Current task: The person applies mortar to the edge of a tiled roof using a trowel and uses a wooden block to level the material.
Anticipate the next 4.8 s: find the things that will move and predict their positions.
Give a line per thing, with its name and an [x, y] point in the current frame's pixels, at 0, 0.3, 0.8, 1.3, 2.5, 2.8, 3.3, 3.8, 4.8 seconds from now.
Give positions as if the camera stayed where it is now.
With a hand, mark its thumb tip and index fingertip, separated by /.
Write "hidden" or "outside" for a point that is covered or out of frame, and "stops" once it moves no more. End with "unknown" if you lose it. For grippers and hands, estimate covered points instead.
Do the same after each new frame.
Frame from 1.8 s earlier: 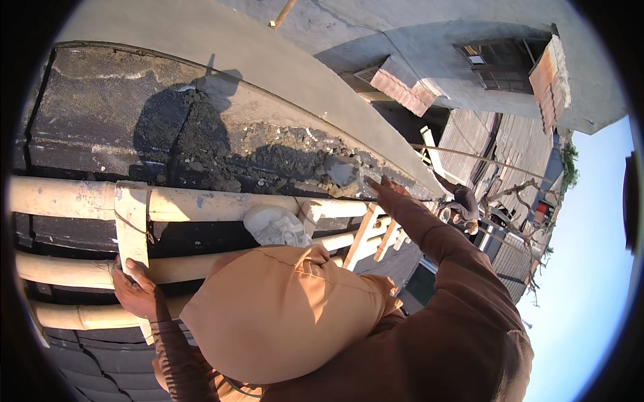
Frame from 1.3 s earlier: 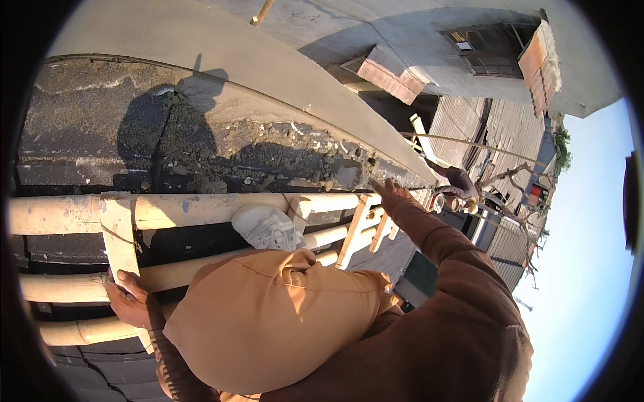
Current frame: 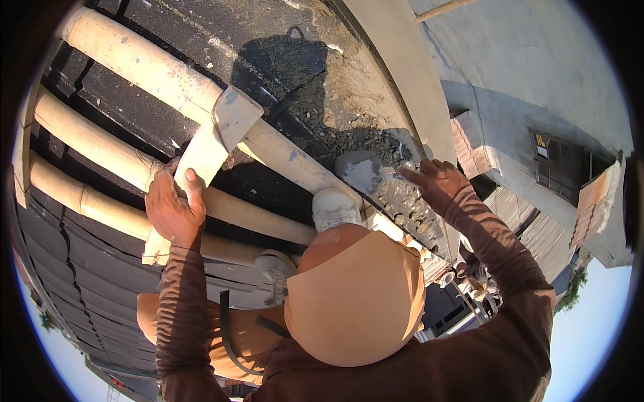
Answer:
metal trowel with pale handle: [370, 173] [362, 153] [412, 212] [387, 202] [361, 175] [335, 131] [338, 100] [330, 47] [319, 153]
left hand: [189, 168]/[174, 163] [190, 167]/[176, 159] [181, 169]/[169, 163] [175, 171]/[157, 165] [193, 161]/[171, 164] [202, 160]/[175, 166] [203, 159]/[176, 165] [206, 161]/[177, 165] [198, 161]/[175, 165]
right hand: [427, 186]/[399, 169] [423, 177]/[397, 158] [444, 214]/[430, 201] [425, 216]/[413, 200] [386, 216]/[393, 190] [379, 176]/[377, 146] [360, 167]/[360, 145] [338, 102]/[346, 83] [347, 167]/[325, 184]

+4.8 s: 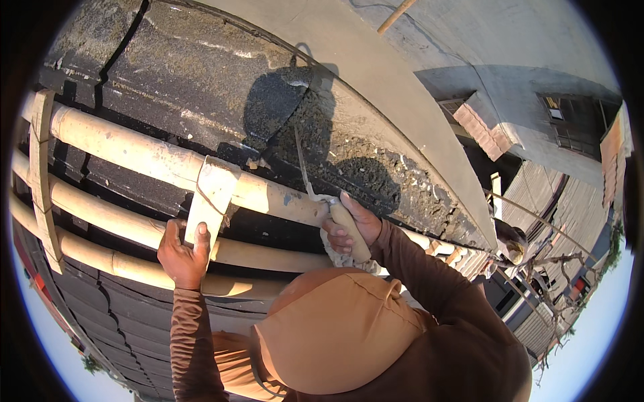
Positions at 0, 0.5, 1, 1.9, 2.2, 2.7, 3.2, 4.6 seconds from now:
metal trowel with pale handle: [311, 191] [310, 168] [304, 186] [399, 215] [327, 205] [400, 220] [420, 218] [369, 198]
left hand: [202, 223]/[186, 229] [196, 224]/[181, 229] [196, 224]/[184, 229] [194, 226]/[181, 231] [196, 223]/[182, 227] [196, 225]/[183, 229] [199, 224]/[183, 227] [189, 224]/[178, 231]
right hand: [341, 198]/[323, 219] [332, 189]/[308, 201] [335, 203]/[318, 222] [403, 226]/[391, 236] [356, 206]/[350, 222] [414, 230]/[410, 241] [416, 221]/[418, 219] [387, 214]/[390, 202]

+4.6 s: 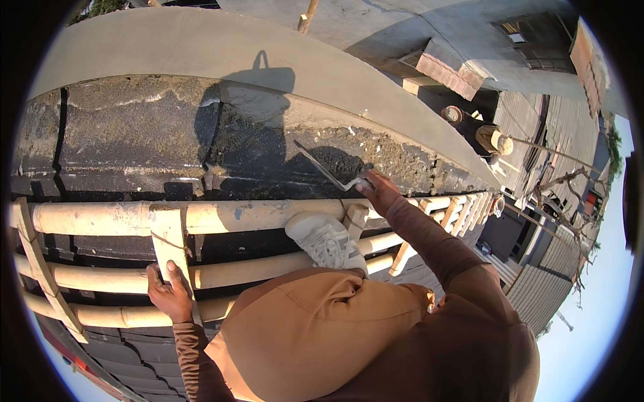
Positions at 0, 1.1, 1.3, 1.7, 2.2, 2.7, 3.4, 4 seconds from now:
metal trowel with pale handle: [337, 179] [286, 175] [250, 189] [265, 173] [258, 117] [209, 70] [160, 84] [168, 124]
left hand: [168, 261]/[164, 270] [176, 259]/[168, 267] [177, 259]/[168, 268] [181, 257]/[170, 268] [182, 256]/[171, 268] [182, 254]/[172, 272] [182, 254]/[173, 267] [184, 256]/[175, 259]
right hand: [360, 190]/[361, 176] [299, 191]/[301, 202] [278, 204]/[282, 206] [284, 191]/[293, 191] [279, 165]/[276, 138] [233, 111]/[232, 86] [188, 120]/[182, 94] [202, 189]/[190, 155]

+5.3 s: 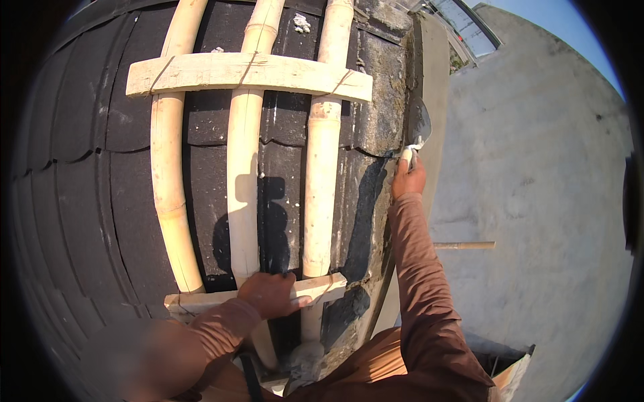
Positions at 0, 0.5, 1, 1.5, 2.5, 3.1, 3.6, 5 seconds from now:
metal trowel with pale handle: [418, 136] [424, 107] [418, 110] [389, 78] [362, 178] [348, 225] [344, 240] hidden
left hand: [309, 300]/[284, 285] [311, 302]/[288, 285] [313, 301]/[289, 284] [304, 303]/[283, 284] [303, 299]/[282, 274] [298, 308]/[282, 282] [300, 307]/[282, 284] [295, 307]/[279, 278]
right hand: [402, 154]/[412, 146] [409, 129]/[416, 124] [409, 129]/[413, 121] [401, 80]/[384, 72] [366, 195]/[346, 184] [330, 265]/[342, 260] [333, 275]/[341, 270] [332, 273]/[341, 267]

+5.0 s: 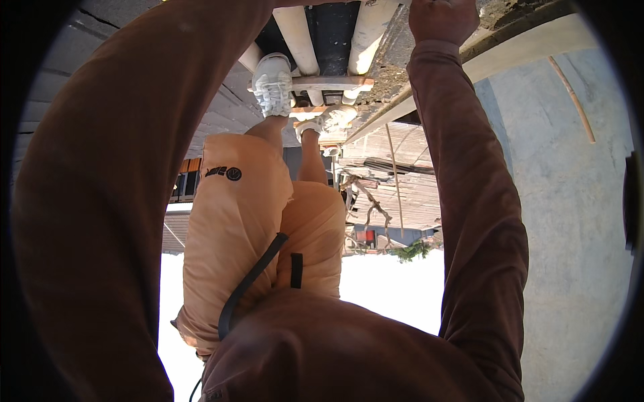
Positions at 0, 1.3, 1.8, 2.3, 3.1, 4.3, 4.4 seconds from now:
metal trowel with pale handle: hidden hidden [397, 139] [374, 149] [408, 69] [470, 57] [472, 53]

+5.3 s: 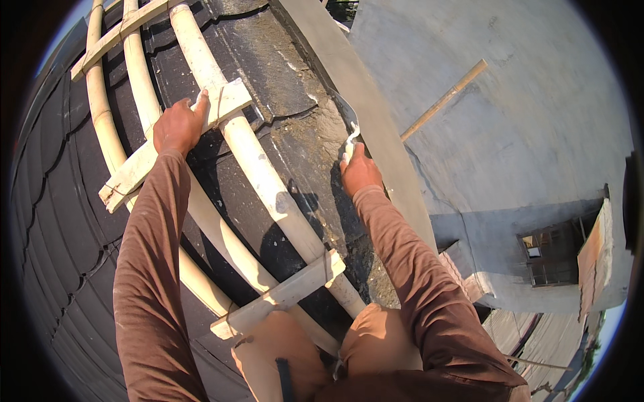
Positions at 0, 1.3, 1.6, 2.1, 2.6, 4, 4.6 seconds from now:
metal trowel with pale handle: [350, 127] [356, 144] [359, 148] [364, 171] [356, 216] [396, 264] [447, 226]
left hand: [206, 93]/[186, 104] [207, 95]/[186, 102] [209, 95]/[187, 102] [205, 95]/[184, 104] [200, 94]/[177, 101] [191, 90]/[178, 101] [187, 88]/[176, 99]
right hand: [344, 162]/[357, 153] [351, 181]/[364, 173] [352, 187]/[365, 178] [356, 207]/[369, 198] [370, 249]/[371, 244] [415, 291]/[412, 284] [453, 246]/[457, 239]

